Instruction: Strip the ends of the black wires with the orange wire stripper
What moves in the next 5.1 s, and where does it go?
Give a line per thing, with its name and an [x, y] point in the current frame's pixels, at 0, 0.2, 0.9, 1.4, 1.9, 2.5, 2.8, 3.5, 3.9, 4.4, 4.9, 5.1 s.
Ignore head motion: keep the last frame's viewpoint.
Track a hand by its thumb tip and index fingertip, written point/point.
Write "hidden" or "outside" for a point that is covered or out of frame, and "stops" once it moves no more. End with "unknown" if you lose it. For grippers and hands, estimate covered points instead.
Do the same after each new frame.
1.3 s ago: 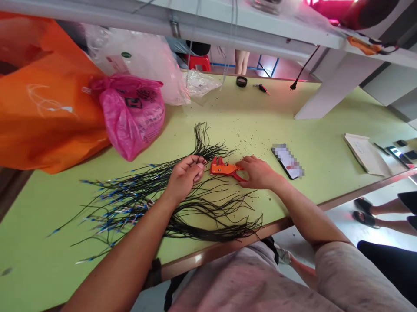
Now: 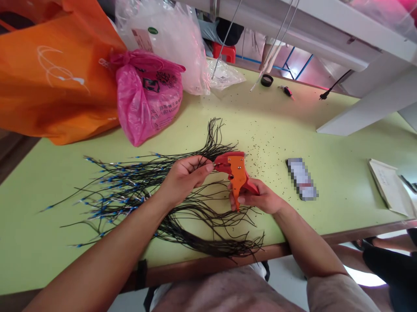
orange wire stripper: [237, 176] [237, 176] [238, 178] [238, 177] [238, 178] [238, 176] [255, 161] [238, 176] [238, 177] [256, 160] [239, 177] [239, 177]
left hand: [217, 169]/[208, 169] [215, 172]/[207, 168] [215, 172]/[205, 172] [218, 171]/[209, 173] [217, 172]/[204, 175] [217, 169]/[205, 172] [212, 159]/[211, 163] [218, 170]/[206, 177] [217, 170]/[206, 175] [220, 166]/[215, 168] [219, 167]/[207, 170] [220, 171]/[209, 172]
right hand: [238, 202]/[232, 193] [236, 200]/[231, 193] [235, 205]/[231, 198] [238, 207]/[231, 198] [238, 208]/[230, 198] [231, 196]/[242, 202] [246, 190]/[238, 179] [237, 208]/[230, 198] [234, 205]/[232, 199] [246, 182]/[242, 186] [241, 209]/[231, 200] [241, 208]/[231, 200]

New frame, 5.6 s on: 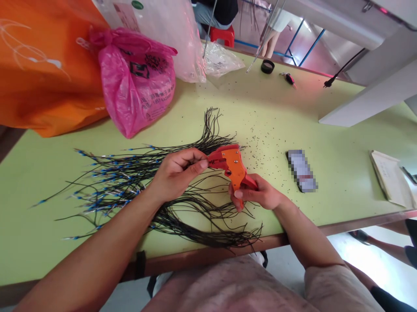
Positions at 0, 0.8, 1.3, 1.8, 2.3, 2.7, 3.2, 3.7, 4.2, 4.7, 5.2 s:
orange wire stripper: [237, 170] [277, 140] [269, 140] [235, 145] [263, 143] [262, 144] [263, 147] [253, 160] [239, 173] stops
small bunch of black wires: [195, 161] [218, 211] hidden hidden hidden hidden hidden hidden hidden hidden hidden
small bunch of black wires: hidden hidden hidden hidden hidden [202, 163] [203, 164] [193, 159] [185, 160] [188, 160] [189, 161]
left hand: [214, 164]/[205, 167] [225, 207]/[219, 216] [226, 186]/[224, 174] [214, 223]/[216, 217] [204, 170]/[203, 164] [202, 170]/[201, 169] [222, 163]/[217, 158] [218, 160]/[211, 161] [214, 163]/[208, 162] [211, 165]/[203, 163] [214, 162]/[203, 163]
right hand: [234, 196]/[233, 196] [263, 154]/[259, 156] [253, 157]/[253, 160] [227, 168]/[226, 164] [245, 158]/[244, 157] [247, 163]/[245, 161] [248, 169]/[245, 165] [252, 181]/[236, 175] [241, 198]/[225, 190] [233, 196]/[226, 195] [230, 200]/[228, 196]

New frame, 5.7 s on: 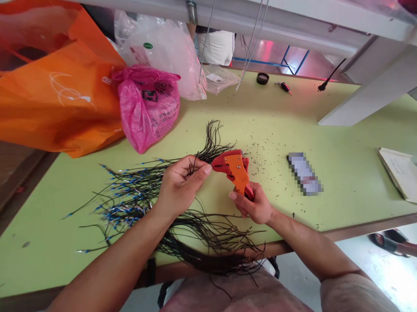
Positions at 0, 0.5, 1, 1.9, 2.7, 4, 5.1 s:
small bunch of black wires: [192, 170] [197, 161] [192, 165] [192, 171] [192, 175] [192, 167] [193, 171]
left hand: [209, 166]/[202, 173] [205, 154]/[200, 159] [208, 162]/[207, 162] [212, 172]/[208, 172] [212, 174]/[208, 178] [213, 166]/[208, 166] [209, 171]/[206, 170]
right hand: [229, 193]/[240, 203] [237, 202]/[225, 193] [250, 212]/[223, 194] [237, 212]/[224, 195] [225, 200]/[239, 204] [233, 208]/[227, 199] [227, 201]/[236, 204]

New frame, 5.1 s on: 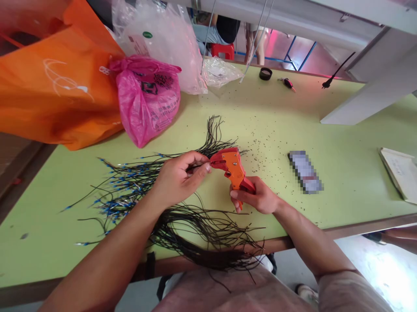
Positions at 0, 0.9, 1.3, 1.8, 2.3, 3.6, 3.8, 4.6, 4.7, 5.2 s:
orange wire stripper: [235, 172] [261, 151] [273, 145] [272, 144] [273, 145] [266, 149] [266, 149] [273, 149] [268, 150] [293, 143]
small bunch of black wires: [194, 166] [194, 162] [206, 180] [215, 220] hidden hidden hidden hidden hidden hidden
small bunch of black wires: hidden hidden hidden hidden hidden [210, 163] [214, 162] [204, 157] stops
left hand: [210, 167]/[207, 166] [210, 163]/[207, 161] [220, 182]/[222, 178] [222, 225]/[225, 230] [206, 168]/[206, 165] [214, 167]/[210, 160] [218, 165]/[219, 157] [217, 159]/[214, 158] [221, 162]/[215, 163] [219, 161]/[215, 158]
right hand: [228, 197]/[237, 201] [251, 172]/[242, 167] [260, 164]/[251, 158] [257, 165]/[250, 157] [256, 165]/[250, 158] [248, 173]/[244, 163] [249, 172]/[244, 163] [250, 170]/[248, 161] [247, 175]/[244, 166] [268, 164]/[263, 153]

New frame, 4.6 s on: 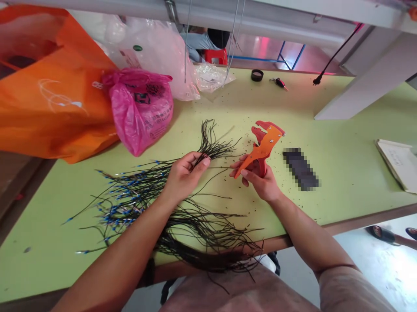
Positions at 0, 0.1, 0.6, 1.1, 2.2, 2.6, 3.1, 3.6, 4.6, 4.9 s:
orange wire stripper: [263, 148] [259, 150] [281, 141] [300, 135] [270, 143] [236, 169] [232, 172] [229, 173] [239, 159] [243, 156]
small bunch of black wires: [197, 161] [197, 164] [198, 161] [217, 161] [208, 163] [195, 165] [193, 164] [193, 164] [190, 164] [191, 160]
left hand: [210, 162]/[207, 162] [213, 164]/[208, 166] [212, 164]/[208, 162] [224, 166]/[221, 163] [222, 166]/[214, 169] [211, 157]/[201, 165] [209, 162]/[201, 165] [209, 162]/[203, 166] [204, 153]/[200, 158] [207, 156]/[198, 161]
right hand: [242, 171]/[241, 162] [239, 176]/[237, 167] [258, 163]/[254, 152] [274, 150]/[271, 141] [256, 171]/[249, 162] [236, 197]/[230, 191] [233, 199]/[227, 193] [225, 195]/[229, 195] [231, 183]/[228, 178] [233, 182]/[230, 177]

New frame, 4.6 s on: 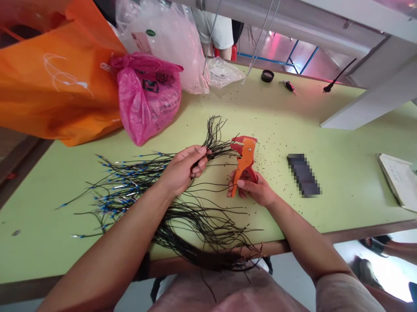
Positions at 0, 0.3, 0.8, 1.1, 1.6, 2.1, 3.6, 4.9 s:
orange wire stripper: [246, 159] [251, 158] [252, 163] [260, 161] [240, 170] [237, 171] [274, 151] [277, 151]
small bunch of black wires: [197, 160] [198, 156] [189, 155] [196, 159] [198, 158] [199, 160] [201, 159] [206, 164]
left hand: [214, 151]/[207, 155] [216, 154]/[205, 158] [209, 156]/[201, 157] [208, 154]/[207, 155] [216, 159]/[207, 159] [219, 164]/[208, 162] [220, 162]/[211, 159] [219, 167]/[213, 159]
right hand: [237, 183]/[232, 177] [239, 182]/[235, 177] [248, 194]/[240, 185] [251, 192]/[243, 182] [239, 200]/[233, 190] [236, 201]/[232, 194] [248, 174]/[249, 164] [248, 172]/[250, 162]

